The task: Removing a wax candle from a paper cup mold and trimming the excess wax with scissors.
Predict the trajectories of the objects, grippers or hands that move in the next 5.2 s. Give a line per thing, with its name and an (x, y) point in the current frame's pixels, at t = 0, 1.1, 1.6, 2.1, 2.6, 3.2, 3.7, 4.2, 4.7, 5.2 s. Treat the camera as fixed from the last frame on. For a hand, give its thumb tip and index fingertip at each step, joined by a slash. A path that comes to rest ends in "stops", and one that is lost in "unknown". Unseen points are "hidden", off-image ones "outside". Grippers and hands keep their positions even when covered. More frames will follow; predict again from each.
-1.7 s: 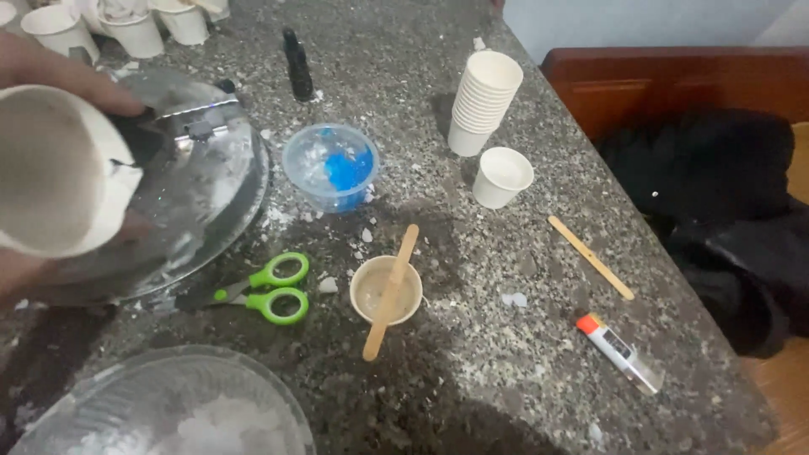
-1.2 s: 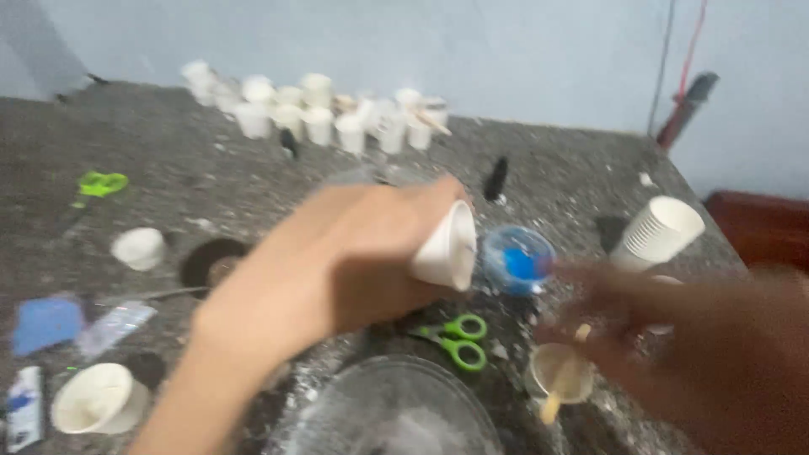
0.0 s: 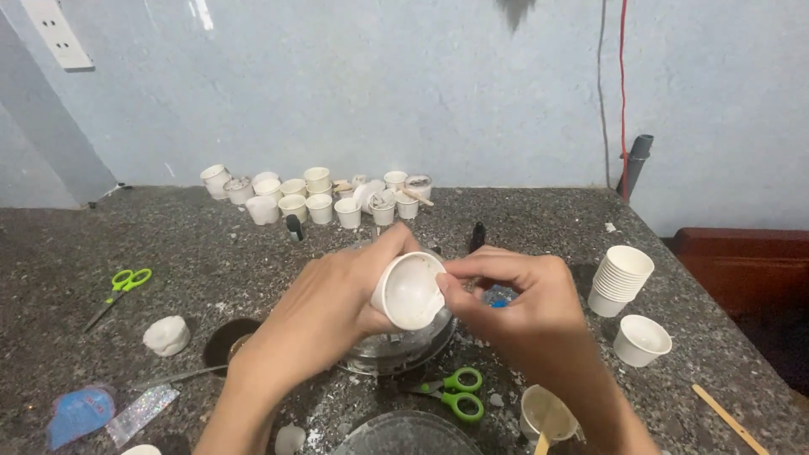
white paper cup mold: (411, 291) (414, 278) (402, 262) (402, 276) (405, 290) (405, 290) (383, 265) (408, 280) (419, 273) (423, 287)
white wax candle: (408, 293) (415, 281) hidden hidden hidden hidden hidden (409, 266) (415, 254) (395, 266)
left hand: (414, 322)/(409, 279) (407, 295)/(418, 275) (440, 312)/(425, 302) (424, 250)/(426, 295) (423, 236)/(427, 301) (413, 230)/(427, 304) (354, 208)/(421, 232) (384, 220)/(436, 250) (409, 234)/(429, 266) (384, 223)/(412, 289)
right hand: (442, 285)/(431, 283) (435, 284)/(442, 316) (431, 284)/(423, 250) (417, 291)/(432, 283) (426, 289)/(432, 291) (446, 317)/(437, 308) (418, 300)/(421, 277) (427, 274)/(420, 308) (434, 264)/(435, 304) (430, 285)/(446, 327)

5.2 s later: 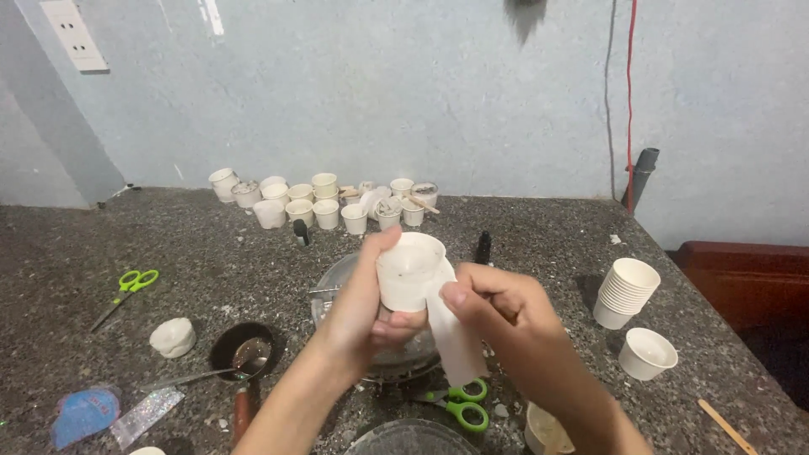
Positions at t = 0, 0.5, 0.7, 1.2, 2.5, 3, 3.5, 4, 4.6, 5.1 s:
white paper cup mold: (436, 293) (454, 293) (452, 292) (460, 286) (469, 291) (469, 294) (451, 306) (466, 288) (484, 283) (490, 286)
white wax candle: (408, 272) (431, 278) (423, 270) (411, 281) (413, 280) (413, 281) (433, 315) (436, 282) (433, 280) (431, 289)
left hand: (398, 229)/(424, 295) (473, 275)/(448, 268) (449, 260)/(445, 277) (392, 237)/(412, 296) (393, 234)/(426, 279) (388, 234)/(422, 244) (430, 278)/(444, 285) (413, 239)/(433, 276) (424, 252)/(454, 265) (446, 281)/(452, 259)
right hand: (443, 291)/(458, 333) (465, 260)/(479, 311) (468, 262)/(473, 311) (472, 261)/(462, 312) (478, 254)/(460, 331) (473, 262)/(454, 331) (452, 272)/(451, 322) (469, 264)/(480, 316) (496, 248)/(504, 338) (465, 270)/(481, 321)

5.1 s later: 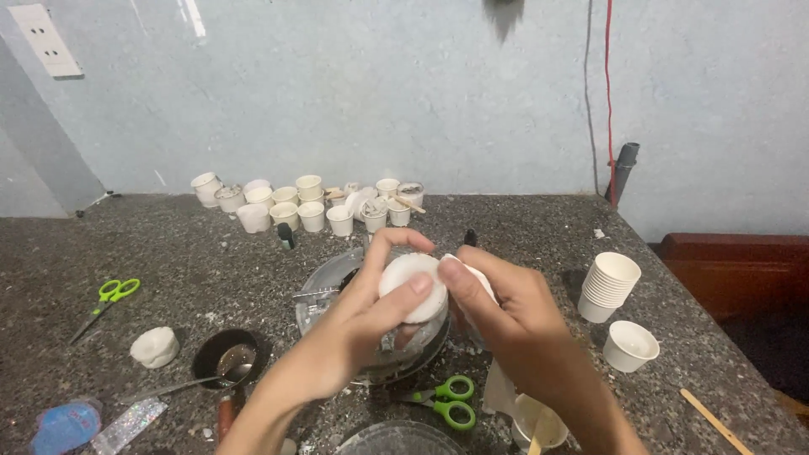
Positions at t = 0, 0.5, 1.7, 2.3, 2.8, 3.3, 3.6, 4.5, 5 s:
white paper cup mold: (470, 283) (459, 283) (408, 299) (421, 285) (420, 301) (437, 288) (429, 304) (432, 290) (393, 271)
white wax candle: (412, 288) (408, 290) (377, 294) (392, 284) (405, 304) (407, 292) (404, 288) (409, 290) (371, 269)
left hand: (426, 279)/(433, 257) (416, 281)/(420, 249) (373, 237)/(410, 277) (388, 243)/(424, 243) (402, 250)/(436, 258) (374, 228)/(438, 260) (433, 272)/(440, 283) (394, 259)/(438, 284) (345, 230)/(400, 259)
right hand: (445, 268)/(463, 318) (455, 268)/(464, 316) (422, 299)/(428, 355) (439, 284)/(446, 337) (432, 283)/(442, 329) (468, 258)/(491, 316) (446, 284)/(440, 328) (526, 235)/(529, 270) (459, 259)/(471, 314)

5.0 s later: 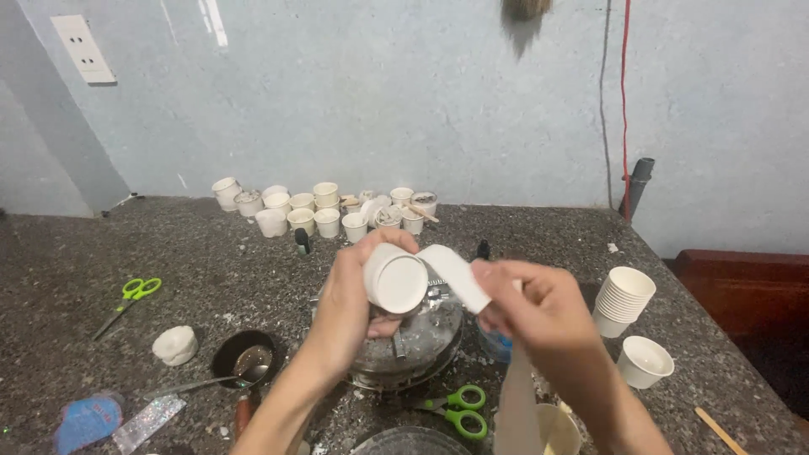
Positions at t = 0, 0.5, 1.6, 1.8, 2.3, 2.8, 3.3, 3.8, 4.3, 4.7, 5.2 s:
white paper cup mold: (411, 278) (426, 304) (436, 279) (441, 280) (445, 282) (451, 296) (456, 263) (463, 278) (466, 270) (484, 266) (503, 267)
white wax candle: (389, 276) (411, 297) (423, 291) (424, 293) (420, 295) (420, 304) (422, 281) (427, 295) (428, 291) (440, 299) (448, 298)
left hand: (366, 237)/(417, 267) (407, 248)/(422, 282) (413, 265)/(423, 267) (410, 264)/(427, 270) (403, 259)/(429, 273) (392, 277)/(426, 277) (447, 284)/(441, 262) (451, 305)/(459, 232) (448, 311)/(439, 213) (463, 333)/(449, 230) (470, 322)/(450, 239)
right hand: (475, 268)/(485, 323) (443, 332)/(414, 264) (434, 314)/(438, 322) (436, 318)/(440, 321) (442, 314)/(445, 319) (452, 320)/(448, 326) (450, 311)/(444, 316) (462, 303)/(477, 321) (468, 310)/(481, 322) (454, 285)/(490, 319) (482, 264)/(496, 324)

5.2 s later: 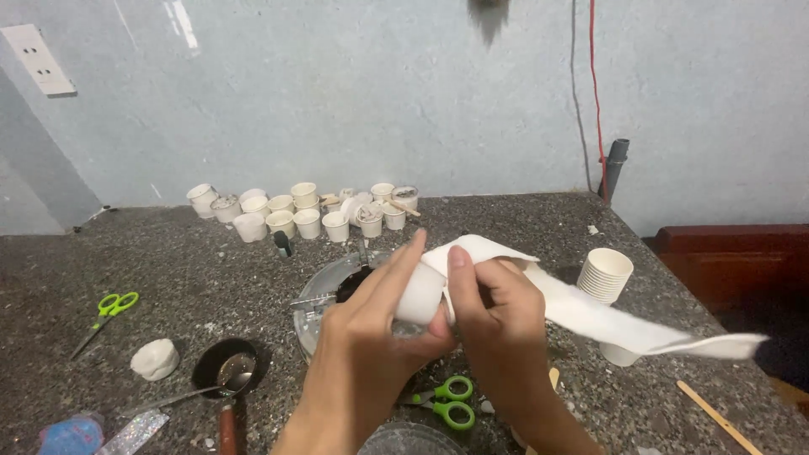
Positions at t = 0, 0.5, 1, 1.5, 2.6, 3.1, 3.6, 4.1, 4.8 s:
white paper cup mold: (474, 259) (444, 278) (442, 250) (449, 269) (598, 246) (576, 225) (558, 293) (535, 311) (535, 311)
white wax candle: (420, 294) (407, 288) (402, 280) (397, 273) (311, 252) (304, 255) (327, 267) (383, 289) (424, 266)
left hand: (444, 318)/(418, 235) (427, 308)/(403, 232) (424, 297)/(400, 222) (420, 279)/(402, 216) (310, 233)/(323, 185) (308, 233)/(317, 181) (338, 251)/(344, 197) (411, 295)/(402, 223) (420, 296)/(409, 219)
right hand: (455, 257)/(471, 317) (456, 256)/(462, 311) (439, 273)/(444, 314) (451, 263)/(443, 301) (615, 224)/(603, 259) (593, 225)/(576, 240) (588, 293)/(558, 292) (422, 347)/(405, 249) (423, 310)/(425, 224)

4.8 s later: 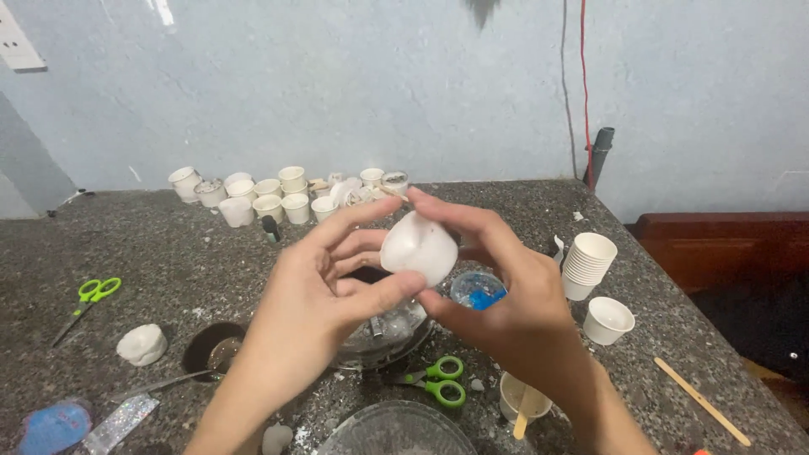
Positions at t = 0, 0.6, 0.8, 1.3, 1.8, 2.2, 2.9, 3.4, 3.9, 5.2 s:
white wax candle: (418, 250) (429, 247) (420, 251) (262, 344) (315, 453) outside outside outside outside outside
green-handled scissors: (434, 380) (434, 380) (434, 380) (434, 380) (434, 380) (434, 380) (419, 371) (419, 369) (419, 366) (481, 376)
left hand: (415, 280)/(403, 204) (428, 284)/(404, 206) (436, 296)/(421, 218) (297, 381)/(268, 318) outside/(315, 421) outside/(298, 436) outside/(297, 452) outside/(302, 454) outside/(303, 451) outside/(320, 437)
right hand: (417, 294)/(420, 208) (424, 293)/(441, 214) (418, 285)/(435, 216) (482, 243)/(490, 202) (473, 313)/(455, 270) (598, 350)/(585, 313) (443, 383)/(445, 374) (453, 382)/(456, 382) (448, 374)/(446, 360) (511, 404)/(514, 374)

